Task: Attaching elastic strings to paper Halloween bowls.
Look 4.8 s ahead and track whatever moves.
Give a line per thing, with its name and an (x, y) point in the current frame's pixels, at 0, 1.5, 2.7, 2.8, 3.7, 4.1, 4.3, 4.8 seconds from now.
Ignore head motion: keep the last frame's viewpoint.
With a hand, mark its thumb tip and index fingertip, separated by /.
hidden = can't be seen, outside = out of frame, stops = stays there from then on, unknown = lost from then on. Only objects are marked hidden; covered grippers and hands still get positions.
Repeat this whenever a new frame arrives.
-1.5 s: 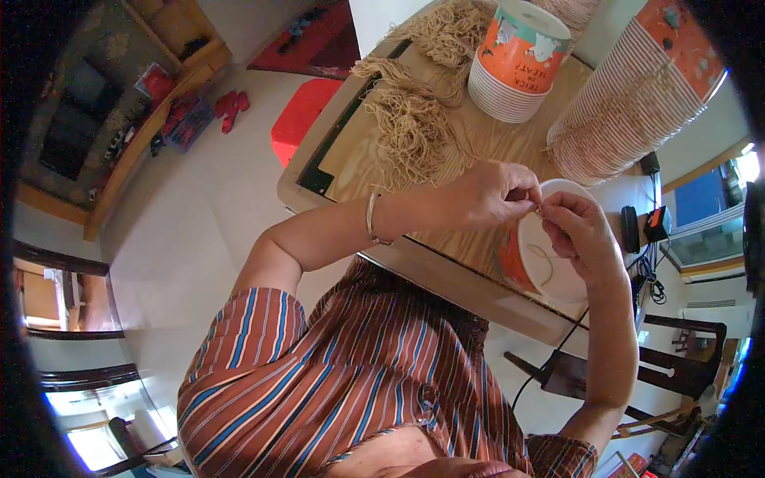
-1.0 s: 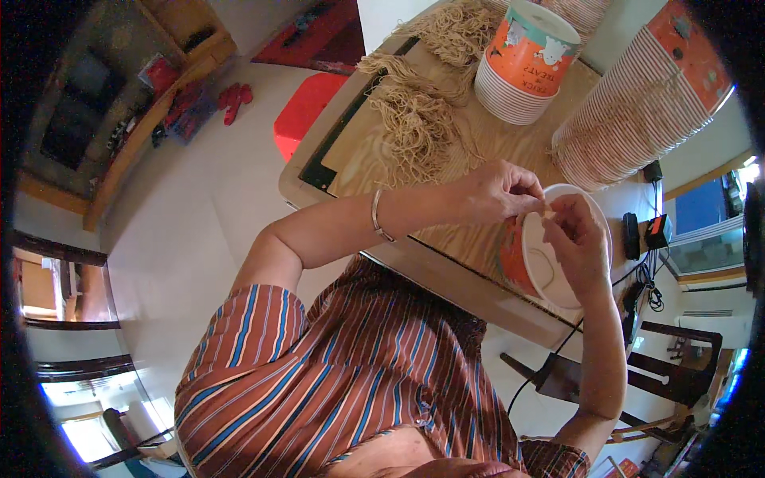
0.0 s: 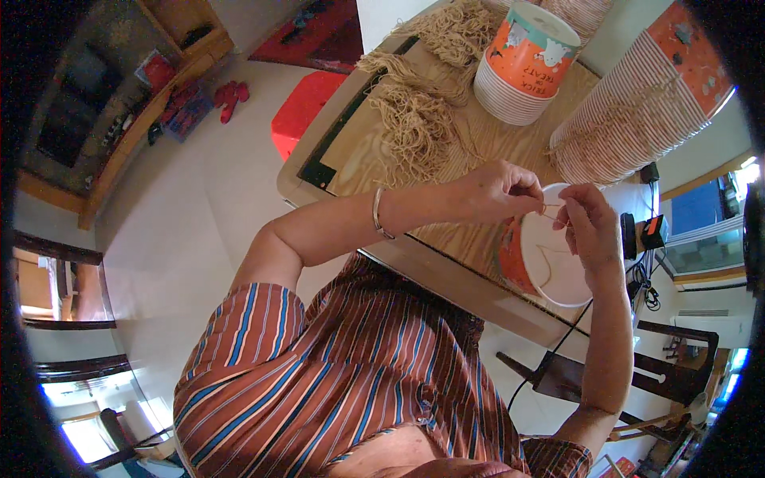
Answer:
orange paper Halloween bowl: (550, 247) (548, 244) (553, 240) (553, 240) (562, 249) (541, 221) (544, 217) (543, 211)
tan elastic string: (543, 246) (539, 244) (551, 204) (551, 204) (558, 228) (574, 227) (574, 238) (554, 196)
left hand: (537, 211)/(536, 213) (511, 205)/(513, 203) (518, 225)/(517, 219) (517, 223)/(516, 217) (526, 210)/(542, 212) (514, 282)/(526, 271) (545, 224)/(549, 198) (542, 170)/(539, 162)
right hand: (566, 200)/(562, 201) (544, 209)/(544, 214) (573, 193)/(580, 178) (574, 192)/(580, 178) (576, 235)/(578, 219) (582, 225)/(580, 212) (575, 219)/(573, 195) (590, 235)/(590, 214)

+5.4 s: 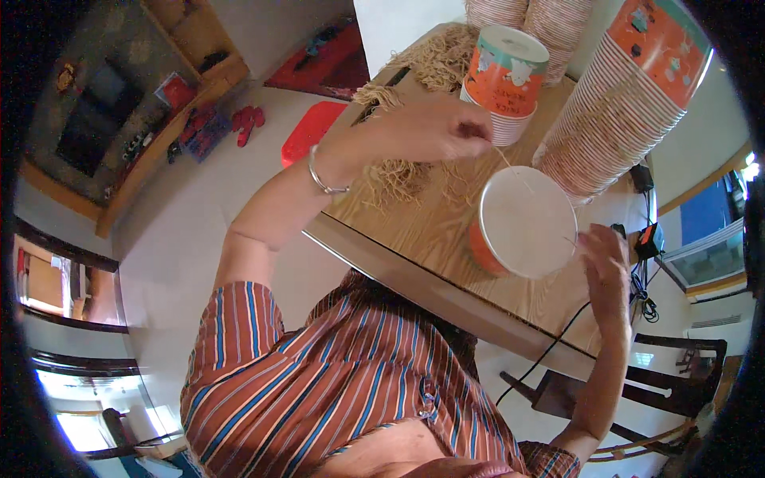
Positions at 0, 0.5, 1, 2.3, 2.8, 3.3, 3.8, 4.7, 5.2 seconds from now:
orange paper Halloween bowl: (524, 223) (524, 223) (524, 223) (524, 223) (524, 223) (522, 263) stops
tan elastic string: (524, 184) (542, 202) (535, 197) (517, 209) (521, 207) (515, 235) (502, 245) (495, 247) (493, 244)
left hand: (486, 151)/(487, 142) (535, 190)/(533, 177) (499, 177)/(497, 169) (514, 203)/(505, 198) (512, 173)/(505, 167) (493, 220)/(487, 218) (486, 234)/(482, 233) stops
right hand: (595, 255)/(591, 234) (539, 194)/(543, 162) (546, 205)/(542, 204) (518, 214)/(515, 208) (527, 214)/(526, 215) (522, 238)/(518, 243) (508, 244)/(505, 248) (500, 244)/(500, 250) (498, 242)/(497, 246)

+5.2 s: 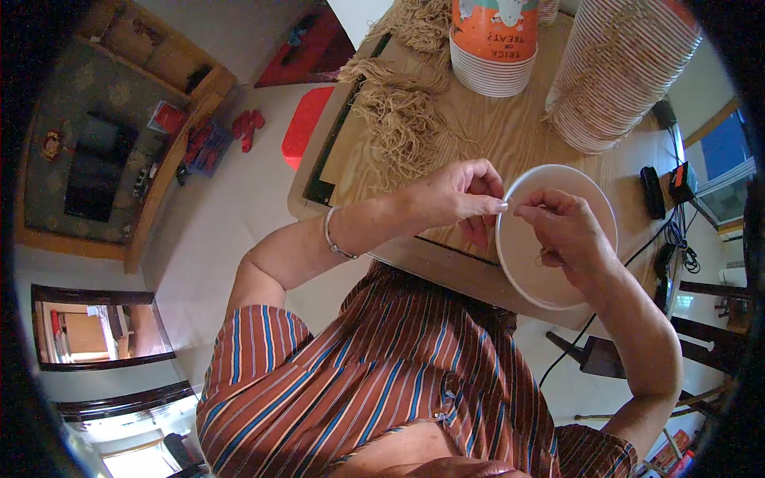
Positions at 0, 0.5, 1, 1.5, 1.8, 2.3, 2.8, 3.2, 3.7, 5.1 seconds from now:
tan elastic string: (518, 213) (513, 207) (532, 247) (531, 247) (532, 247) (531, 244) (528, 245) (527, 245) (526, 245) (531, 177)
left hand: (503, 207)/(499, 198) (495, 202)/(506, 191) (503, 192)/(507, 189) (501, 194)/(510, 183) (498, 197)/(505, 183) (502, 195)/(506, 186) (501, 192)/(510, 183) (502, 192)/(504, 182) (499, 198)/(506, 187) (523, 166)/(528, 161)
right hand: (523, 210)/(523, 215) (518, 204)/(514, 209) (519, 197)/(517, 204) (520, 192)/(518, 201) (522, 194)/(520, 200) (522, 192)/(519, 198) (521, 191)/(517, 198) (521, 192)/(518, 198) (519, 192)/(516, 199) (529, 206)/(527, 187)

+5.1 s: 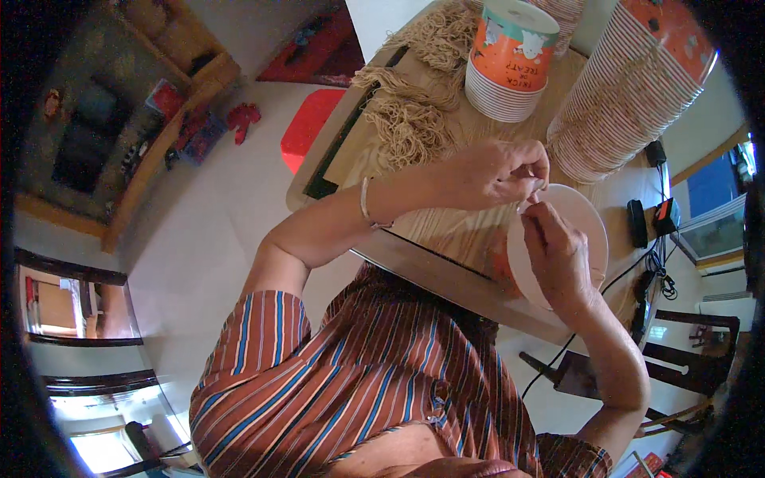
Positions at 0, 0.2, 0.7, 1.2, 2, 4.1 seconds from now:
orange paper Halloween bowl: (552, 247) (553, 250) (557, 249) (568, 229) stops
tan elastic string: (534, 197) (539, 198) (549, 195) (548, 222) (554, 238) (533, 213)
left hand: (530, 186)/(534, 183) (541, 193)/(544, 186) (549, 196)/(556, 189) (528, 227)/(547, 219) (524, 243)/(533, 240) (525, 215)/(527, 217)
right hand: (529, 224)/(529, 206) (534, 233)/(534, 202) (543, 223)/(551, 202) (550, 208)/(545, 229) (548, 213)/(546, 232) (546, 214)/(541, 216)

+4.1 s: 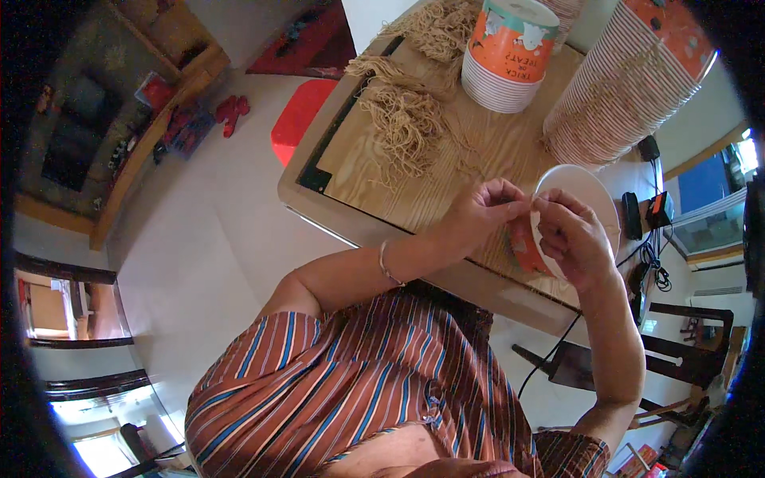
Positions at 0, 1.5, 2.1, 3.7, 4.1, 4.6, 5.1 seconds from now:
left hand: (525, 204)/(526, 207) (525, 212)/(522, 200) (527, 207)/(526, 198) (512, 218)/(510, 207) (508, 224)/(508, 214) (526, 207)/(525, 195) (533, 204)/(531, 194)

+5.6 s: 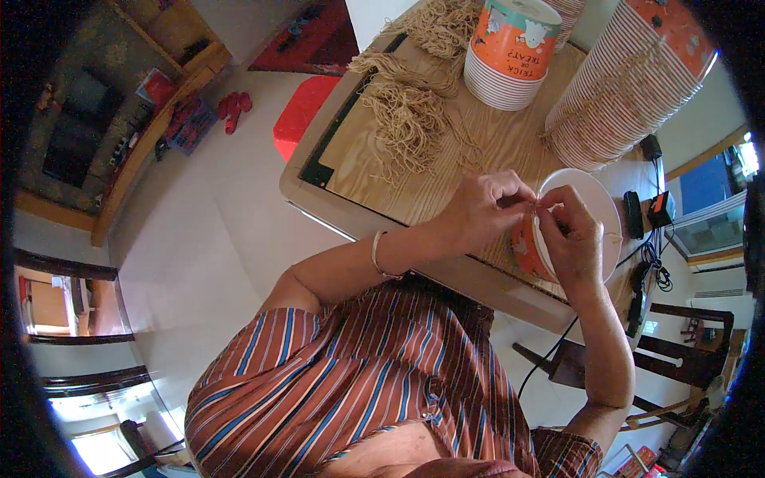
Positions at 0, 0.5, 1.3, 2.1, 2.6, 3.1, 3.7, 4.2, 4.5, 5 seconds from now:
right hand: (543, 211)/(545, 207) (542, 212)/(547, 208) (551, 213)/(550, 198) (547, 211)/(545, 204) (549, 208)/(549, 206) (546, 209)/(543, 216) (545, 215)/(546, 217) (549, 221)/(557, 219) (541, 220)/(551, 217) (550, 213)/(550, 217)

